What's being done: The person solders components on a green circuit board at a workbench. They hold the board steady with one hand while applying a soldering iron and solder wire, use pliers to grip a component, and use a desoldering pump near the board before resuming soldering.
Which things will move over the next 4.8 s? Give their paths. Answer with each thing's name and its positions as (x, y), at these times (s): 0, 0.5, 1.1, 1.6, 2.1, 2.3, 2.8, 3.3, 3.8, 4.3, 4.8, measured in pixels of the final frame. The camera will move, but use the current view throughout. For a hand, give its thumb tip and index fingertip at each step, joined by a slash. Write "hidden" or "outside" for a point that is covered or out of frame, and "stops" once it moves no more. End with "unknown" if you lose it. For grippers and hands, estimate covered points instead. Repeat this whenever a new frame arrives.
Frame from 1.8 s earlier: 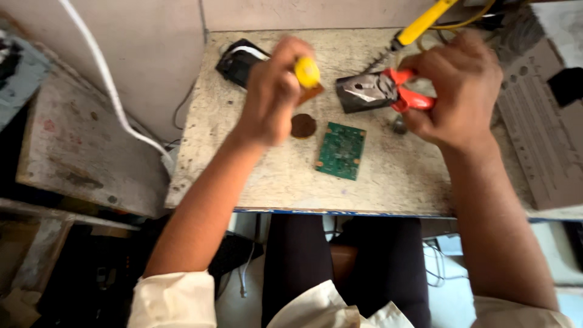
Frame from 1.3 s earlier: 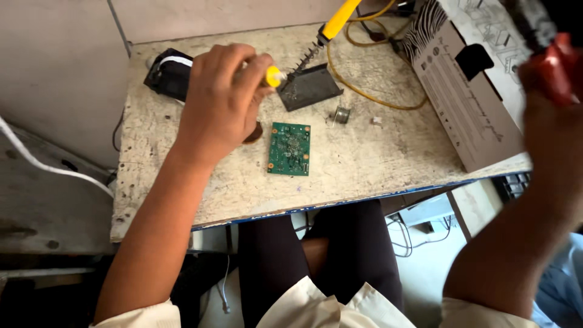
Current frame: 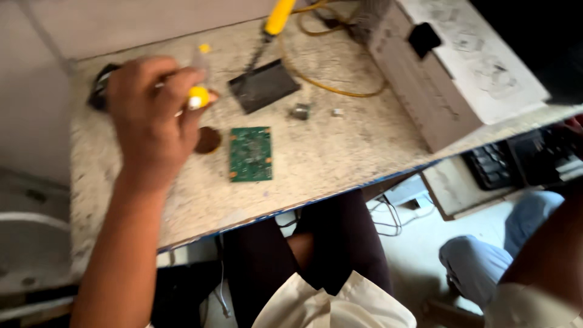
clear and yellow desoldering pump: (200, 77) (210, 66) (259, 52) (274, 43) (294, 44) (307, 33) (336, 23) (248, 79) (242, 80) (236, 76) (222, 84)
left hand: (204, 95)/(197, 83) (216, 102)/(212, 106) (169, 76)/(135, 50) (142, 74)/(118, 69) (148, 76)/(129, 78) (151, 77)/(133, 79) (153, 79)/(135, 80) (161, 82)/(141, 83) (220, 139)/(203, 104) (186, 109)/(189, 96) (181, 107)/(181, 99)
right hand: (564, 138)/(578, 134) (400, 46)/(412, 7) (275, 5)/(260, 24) outside/(281, 14) outside/(301, 59) outside/(312, 49) outside/(350, 20) (252, 25)/(243, 36) (238, 39)/(236, 45) (221, 57)/(219, 49) (206, 93)/(199, 72)

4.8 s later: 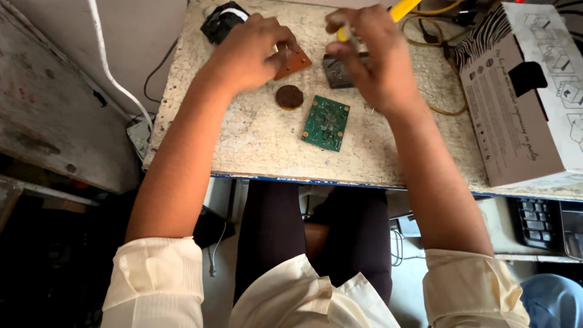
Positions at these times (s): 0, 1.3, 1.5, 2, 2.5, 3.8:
clear and yellow desoldering pump: (351, 41) (320, 59) (320, 59) (326, 54) (333, 49) (385, 34)
left hand: (286, 56)/(289, 49) (277, 51)/(282, 46) (277, 51)/(284, 44) (276, 51)/(284, 43) (291, 116)/(302, 79) (299, 95)/(300, 58)
right hand: (332, 44)/(339, 23) (322, 48)/(331, 14) (325, 47)/(335, 17) (328, 45)/(341, 13) (343, 31)/(360, 3) outside

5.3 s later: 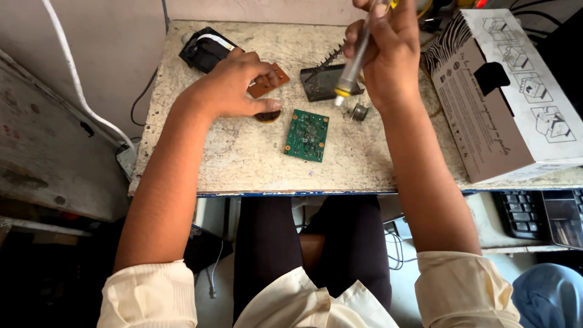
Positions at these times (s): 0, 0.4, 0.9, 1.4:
clear and yellow desoldering pump: (361, 50) (373, 51) (373, 56) (334, 53)
left hand: (277, 113)/(272, 81) (276, 114)/(271, 86) (276, 115)/(272, 83) (291, 89)/(286, 66)
right hand: (379, 7)/outside (393, 4)/outside (393, 6)/outside (354, 27)/(350, 12)

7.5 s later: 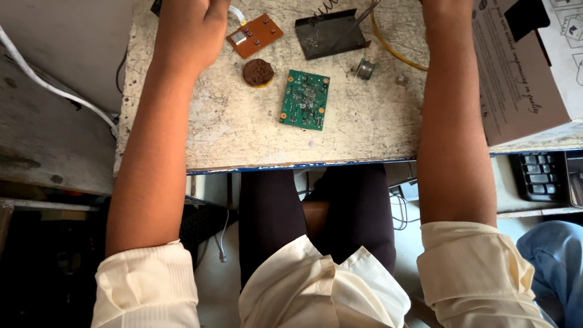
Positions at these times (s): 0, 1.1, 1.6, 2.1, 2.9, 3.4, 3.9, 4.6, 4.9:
clear and yellow desoldering pump: hidden hidden hidden outside (247, 99) (230, 130) (230, 125) stops
yellow soldering iron: hidden hidden hidden outside outside (574, 160) (563, 168) (349, 64) (325, 70)
round tin of brown flux: (258, 72) (258, 72) (258, 72) (258, 72) (258, 72) (258, 72) (258, 72) (253, 63) (251, 49)

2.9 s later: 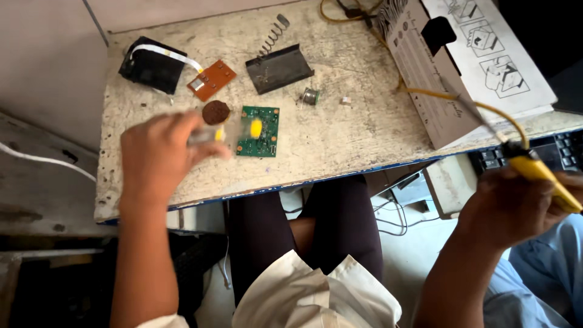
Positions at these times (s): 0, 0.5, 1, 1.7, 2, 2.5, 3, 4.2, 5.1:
clear and yellow desoldering pump: (210, 135) (195, 165) (189, 160) stops
yellow soldering iron: (519, 157) (476, 154) (427, 169) (265, 102) (250, 108) (242, 107) (253, 106) (295, 91) (289, 95)
round tin of brown flux: (216, 113) (216, 113) (216, 113) (196, 109) (193, 97) (196, 95) (187, 87) (186, 81) (193, 88)
left hand: (227, 154)/(196, 134) (221, 167)/(196, 153) (374, 216)/(379, 173) (165, 107)/(158, 98) (196, 124)/(177, 70) (198, 116)/(189, 82) (189, 103)/(176, 75) (181, 99)/(153, 59) (187, 106)/(158, 63)
right hand: (549, 185)/(550, 180) (516, 181)/(503, 165) (471, 210)/(454, 185) (278, 116)/(288, 103) (264, 121)/(267, 110) (256, 120)/(257, 113) (265, 121)/(268, 108) (316, 84)/(310, 88) (307, 94)/(312, 85)

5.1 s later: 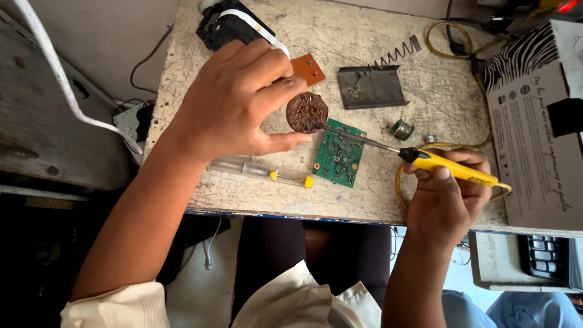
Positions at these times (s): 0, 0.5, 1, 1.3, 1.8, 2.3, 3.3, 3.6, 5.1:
yellow soldering iron: (415, 158) (414, 162) (414, 163) (415, 163) (432, 173) (556, 261) outside outside (568, 319)
round tin of brown flux: (307, 113) (303, 113) (304, 114) (306, 114) (299, 110) (288, 131) stops
white printed cardboard box: (542, 126) (542, 126) (542, 126) (542, 126) (542, 126) (542, 126) (540, 167) (555, 149) (525, 147)
left hand: (303, 140)/(298, 86) (302, 138)/(294, 89) (304, 138)/(292, 90) (300, 142)/(297, 92) (297, 136)/(288, 93) (322, 148)/(321, 104) outside outside (547, 165)/(545, 175)
right hand: (442, 168)/(451, 160) (431, 176)/(451, 168) (440, 177)/(454, 169) (446, 172)/(456, 168) (468, 186)/(465, 187) outside/(571, 287) outside outside outside

